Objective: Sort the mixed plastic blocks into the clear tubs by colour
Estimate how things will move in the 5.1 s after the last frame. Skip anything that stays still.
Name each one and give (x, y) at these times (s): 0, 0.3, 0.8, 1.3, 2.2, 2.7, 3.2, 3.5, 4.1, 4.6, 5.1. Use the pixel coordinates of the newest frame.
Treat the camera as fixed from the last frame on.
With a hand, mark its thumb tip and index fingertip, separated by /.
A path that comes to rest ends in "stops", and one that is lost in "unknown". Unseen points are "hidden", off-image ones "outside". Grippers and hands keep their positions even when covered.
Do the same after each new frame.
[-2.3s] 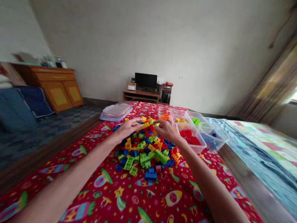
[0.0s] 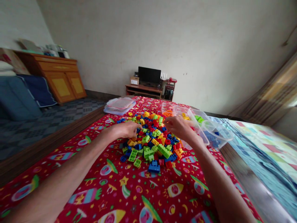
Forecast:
bunch of yellow blocks: hidden hidden (155, 135) (160, 125) (166, 124) hidden hidden hidden hidden hidden hidden
left hand: (133, 136)/(142, 131) (133, 137)/(139, 136) (135, 140)/(141, 139) (146, 132)/(150, 128) (150, 124)/(152, 119) (147, 123)/(150, 121) (149, 126)/(152, 124) (153, 133)/(157, 130) (154, 135)/(162, 132) (151, 133)/(157, 132) (154, 130)/(156, 121)
right hand: (167, 125)/(165, 129) (155, 142)/(153, 142) (157, 138)/(155, 137) (159, 126)/(156, 127) (165, 126)/(164, 128) (186, 106)/(186, 104) (175, 117)/(173, 120) (170, 126)/(169, 131) (163, 136)/(161, 138) (163, 130)/(161, 125) (162, 131)/(159, 129)

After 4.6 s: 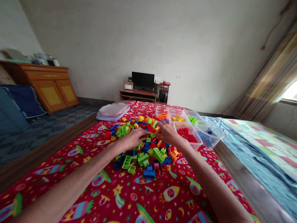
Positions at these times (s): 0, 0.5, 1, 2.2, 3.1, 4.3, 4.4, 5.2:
bunch of yellow blocks: (157, 128) (155, 130) (150, 127) hidden hidden hidden hidden hidden
red block: hidden hidden hidden hidden (148, 126) (179, 126) hidden hidden
red block: hidden hidden hidden hidden hidden (143, 127) (143, 126) (157, 126)
left hand: (145, 138)/(152, 135) (148, 134)/(150, 125) (151, 128)/(148, 122) (143, 126)/(146, 127) (140, 130)/(145, 127) (143, 129)/(146, 127) (143, 129)/(145, 127) (158, 126)/(156, 130)
right hand: (157, 134)/(155, 128) (155, 134)/(153, 133) (153, 134)/(148, 127) (176, 111)/(176, 109) (153, 132)/(150, 132) (181, 123)/(181, 124) (182, 124)/(181, 125) (154, 129)/(154, 127)

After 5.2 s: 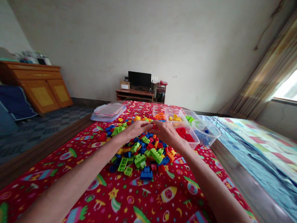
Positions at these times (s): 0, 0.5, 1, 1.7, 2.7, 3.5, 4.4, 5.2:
red block: (154, 126) (176, 123) hidden hidden hidden hidden hidden hidden
bunch of green blocks: hidden hidden hidden hidden hidden (147, 125) (153, 124) (189, 119)
left hand: (155, 126)/(153, 131) (139, 124)/(140, 125) (125, 121)/(126, 122) (127, 124)/(128, 126) (124, 136)/(131, 130) (148, 127)/(150, 120) (150, 124)/(151, 120) (141, 119)/(143, 119)
right hand: (151, 129)/(151, 127) (175, 124)/(175, 124) (171, 123)/(169, 122) (168, 127)/(167, 128) (146, 140)/(146, 140) (154, 127)/(149, 123) (156, 127)/(154, 122) (187, 110)/(188, 107)

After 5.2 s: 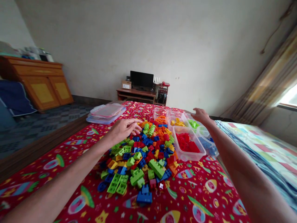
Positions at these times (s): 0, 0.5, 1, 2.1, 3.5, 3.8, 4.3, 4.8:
left hand: (140, 125)/(143, 124) (142, 135)/(147, 134) (147, 144)/(150, 139) (150, 136)/(147, 128) (173, 189)/(179, 176) (164, 185)/(172, 175) (148, 144)/(149, 141) (134, 127)/(135, 128)
right hand: (192, 115)/(192, 112) (169, 125)/(164, 126) (159, 138)/(155, 138) (151, 139)/(146, 132) (208, 120)/(203, 121) (197, 120)/(192, 123) (176, 127)/(173, 130) outside/(94, 214)

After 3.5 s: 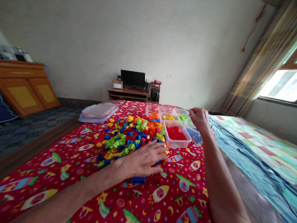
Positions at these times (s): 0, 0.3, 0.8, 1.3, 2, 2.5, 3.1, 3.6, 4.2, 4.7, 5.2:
bunch of green blocks: hidden hidden hidden hidden hidden hidden (141, 129) (134, 125) (141, 122) (180, 111) (179, 116)
left hand: (162, 169)/(167, 159) (155, 168)/(161, 160) (141, 136)/(141, 134) (126, 122)/(128, 124) (121, 125)/(125, 125) (123, 125)/(126, 128) (131, 133)/(133, 127) (139, 128)/(137, 112) (138, 121)/(140, 113) (138, 126)/(140, 119) (138, 125)/(142, 121)
right hand: (191, 112)/(188, 113) (182, 112)/(179, 115) (164, 119)/(162, 122) (106, 211)/(94, 193) (128, 150)/(124, 149) (150, 126)/(144, 124) (149, 133)/(144, 126) (146, 129)/(142, 124) (146, 126)/(144, 123) (181, 112)/(181, 113) (184, 105)/(183, 105)

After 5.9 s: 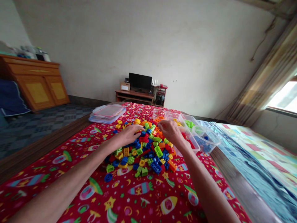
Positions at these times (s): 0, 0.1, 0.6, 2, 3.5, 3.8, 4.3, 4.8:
bunch of red blocks: hidden hidden (145, 138) (152, 127) hidden hidden hidden hidden
blue block: hidden hidden hidden hidden (138, 134) (139, 135) (140, 135) (145, 134)
left hand: (141, 133)/(145, 131) (138, 134)/(144, 131) (139, 136)/(143, 133) (147, 126)/(147, 122) (139, 136)/(145, 133) (142, 135)/(145, 134) (145, 137)/(146, 137) (147, 136)/(147, 134)
right hand: (160, 125)/(160, 131) (161, 127)/(161, 133) (150, 136)/(149, 140) (151, 131)/(149, 128) (170, 126)/(167, 128) (170, 126)/(167, 129) (163, 132)/(161, 136) (154, 134)/(150, 127)

